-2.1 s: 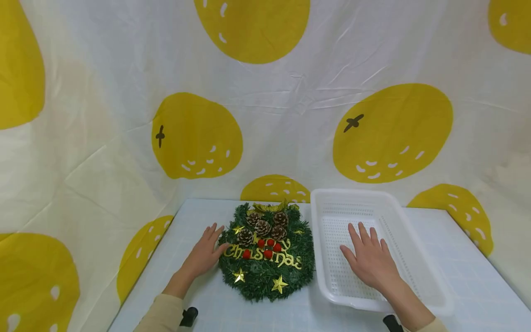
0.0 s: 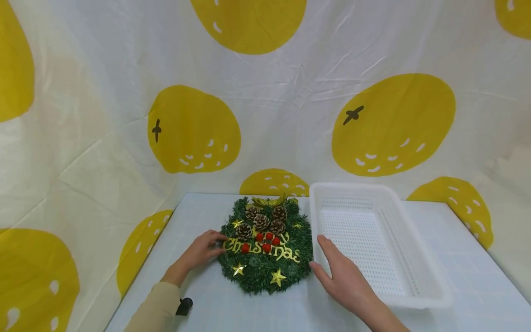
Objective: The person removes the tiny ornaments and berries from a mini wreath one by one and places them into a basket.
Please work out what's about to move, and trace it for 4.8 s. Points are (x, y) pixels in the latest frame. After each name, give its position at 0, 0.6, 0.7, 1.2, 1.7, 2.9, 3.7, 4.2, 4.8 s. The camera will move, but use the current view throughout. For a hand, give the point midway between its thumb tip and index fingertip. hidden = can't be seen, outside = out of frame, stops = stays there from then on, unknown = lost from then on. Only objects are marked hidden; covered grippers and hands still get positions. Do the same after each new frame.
right hand: (314, 251) (277, 255) (272, 255) (266, 256) (255, 254) (242, 249) (240, 249) (243, 255) (242, 256)

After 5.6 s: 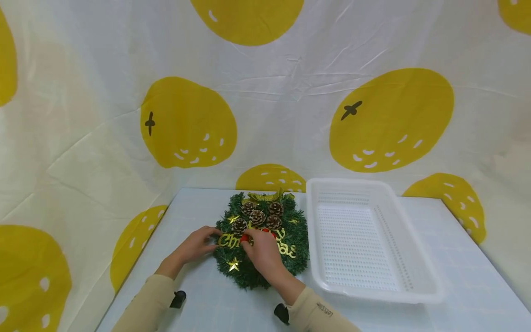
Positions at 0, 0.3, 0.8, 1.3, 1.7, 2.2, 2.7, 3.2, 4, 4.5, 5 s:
small red berry ornament: (244, 238) (252, 228) (270, 210) (291, 197) (312, 191) (323, 197) (323, 202) (323, 207) (319, 212) (318, 215) (318, 220)
right hand: (239, 240) (247, 230) (266, 210) (290, 197) (311, 191) (324, 197) (324, 204) (322, 208) (318, 215) stops

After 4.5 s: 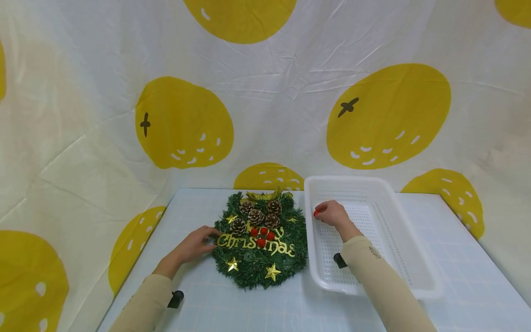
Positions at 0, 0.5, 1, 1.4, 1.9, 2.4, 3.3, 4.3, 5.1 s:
right hand: (316, 215) (319, 215) (316, 202) (305, 202) (287, 204) (266, 218) (263, 237) (267, 236) (268, 237)

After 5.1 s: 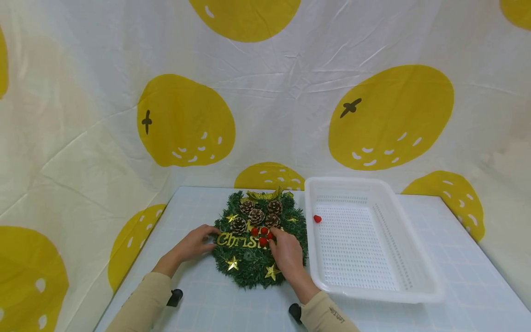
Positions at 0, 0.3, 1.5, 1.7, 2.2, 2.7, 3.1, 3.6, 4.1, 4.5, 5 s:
small red berry ornament: (270, 236) (270, 236) (267, 211) (273, 205) (298, 183) (323, 177) (331, 184) (332, 190) (332, 197) (330, 205) (326, 212)
right hand: (268, 236) (268, 236) (264, 212) (269, 205) (295, 183) (323, 175) (332, 183) (335, 190) (332, 197) (330, 205) (326, 212)

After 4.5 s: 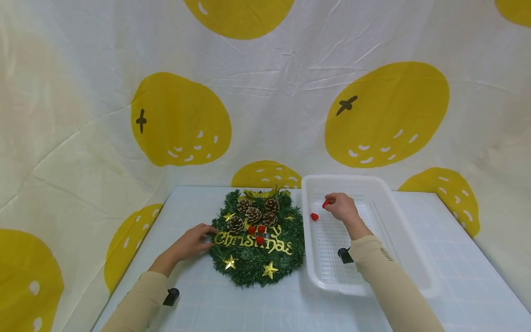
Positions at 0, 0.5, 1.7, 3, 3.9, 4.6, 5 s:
small red berry ornament: (327, 203) (323, 210) (322, 220) stops
right hand: (327, 203) (323, 210) (318, 207) (271, 214) (255, 223) (257, 230) (258, 232)

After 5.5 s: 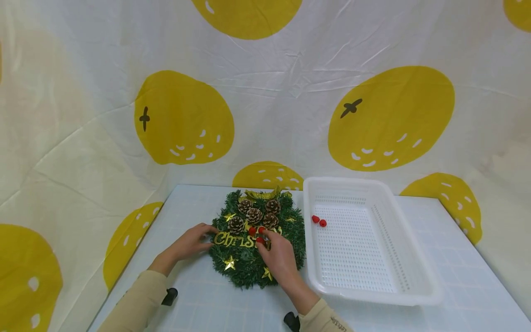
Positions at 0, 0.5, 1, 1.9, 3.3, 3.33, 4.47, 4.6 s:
small red berry ornament: (260, 241) (260, 240) (260, 241) (260, 240) (270, 214) (271, 212) (325, 187) (328, 190)
right hand: (257, 240) (256, 242) (257, 243) (257, 243) (265, 217) (266, 215) (324, 190) (327, 191)

